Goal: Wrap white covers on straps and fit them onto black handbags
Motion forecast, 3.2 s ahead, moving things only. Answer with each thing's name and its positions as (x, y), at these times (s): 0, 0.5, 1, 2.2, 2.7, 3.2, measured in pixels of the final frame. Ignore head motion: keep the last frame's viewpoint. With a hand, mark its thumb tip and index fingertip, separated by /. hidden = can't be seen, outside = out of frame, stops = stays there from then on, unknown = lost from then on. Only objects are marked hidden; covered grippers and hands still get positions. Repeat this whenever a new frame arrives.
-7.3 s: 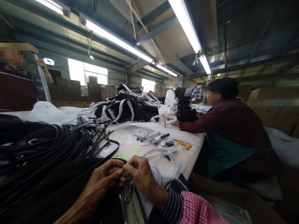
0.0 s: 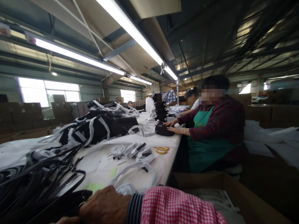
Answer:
coiled white-wrapped strap: (125, 190) (125, 206) (110, 211) hidden hidden hidden

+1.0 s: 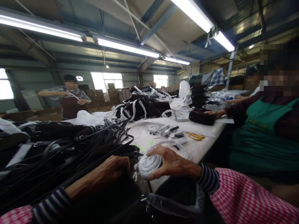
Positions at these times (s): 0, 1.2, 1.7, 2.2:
black handbag with beige lining: (138, 196) hidden hidden (139, 177)
right hand: (150, 179)/(147, 156) (143, 183)/(139, 175) unknown

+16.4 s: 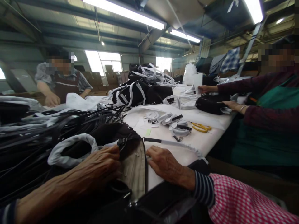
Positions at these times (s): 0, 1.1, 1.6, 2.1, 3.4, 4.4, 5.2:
black handbag with white-wrapped handles: (131, 177) (128, 185) (127, 184) (131, 170) (125, 183) (124, 193) (131, 170)
small light green card: (148, 133) (148, 133) (148, 133) (148, 133) (137, 160) hidden hidden
left hand: (127, 168)/(116, 176) (126, 165)/(128, 164) (123, 172)/(132, 177) (125, 172)/(127, 175) (122, 166)/(125, 174) (126, 170)/(123, 177) (129, 155)/(132, 154)
right hand: (150, 161)/(148, 160) (142, 153)/(141, 155) (140, 188)/(141, 186) (141, 173)/(138, 172) (138, 157)/(138, 153) (137, 167)/(135, 171) (138, 153)/(138, 152)

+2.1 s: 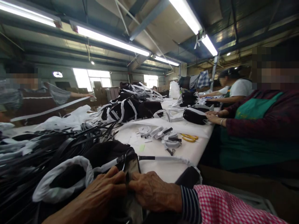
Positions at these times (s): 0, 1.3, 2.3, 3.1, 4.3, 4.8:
black handbag with white-wrapped handles: (126, 193) (121, 209) (119, 222) (126, 193) (120, 184) (119, 187)
small light green card: (142, 148) (133, 179) hidden hidden hidden hidden
left hand: (120, 196)/(122, 200) (117, 189)/(120, 199) (121, 193)/(118, 202) (123, 176)/(127, 174) (127, 168)/(128, 173) (127, 166)/(128, 175)
right hand: (136, 195)/(134, 194) (134, 175)/(133, 171) (133, 188)/(131, 192) (133, 171)/(132, 171) (139, 151)/(139, 152) (152, 137)/(151, 138)

